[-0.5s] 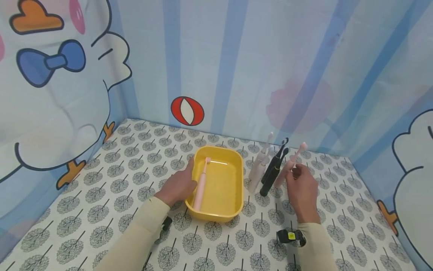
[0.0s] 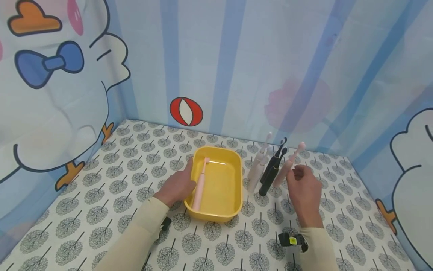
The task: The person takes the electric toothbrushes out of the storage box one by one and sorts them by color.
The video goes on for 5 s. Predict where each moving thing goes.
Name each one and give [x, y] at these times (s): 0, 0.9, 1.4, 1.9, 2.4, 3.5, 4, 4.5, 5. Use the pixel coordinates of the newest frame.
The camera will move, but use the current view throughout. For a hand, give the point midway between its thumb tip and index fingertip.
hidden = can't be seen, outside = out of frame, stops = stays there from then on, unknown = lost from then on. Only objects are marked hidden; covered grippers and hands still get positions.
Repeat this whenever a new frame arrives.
right hand: [288, 166] [264, 166] [244, 161] [227, 157] [219, 169] [204, 176] [202, 179] [203, 179] [205, 181]

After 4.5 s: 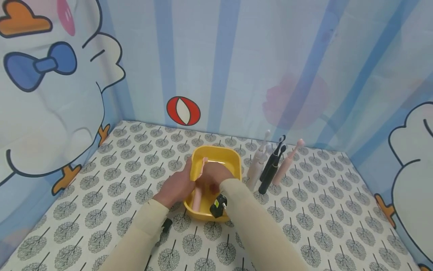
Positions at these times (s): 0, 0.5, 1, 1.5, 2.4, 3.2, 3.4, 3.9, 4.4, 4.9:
pink electric toothbrush: [199, 186] [204, 186] [208, 188] [210, 182] [219, 162] [247, 160] [256, 159] [271, 166] [286, 173] [292, 174]
right hand: [202, 179] [205, 181] [208, 182] [211, 175] [219, 158] [244, 159] [252, 160] [265, 166] [280, 171] [286, 171]

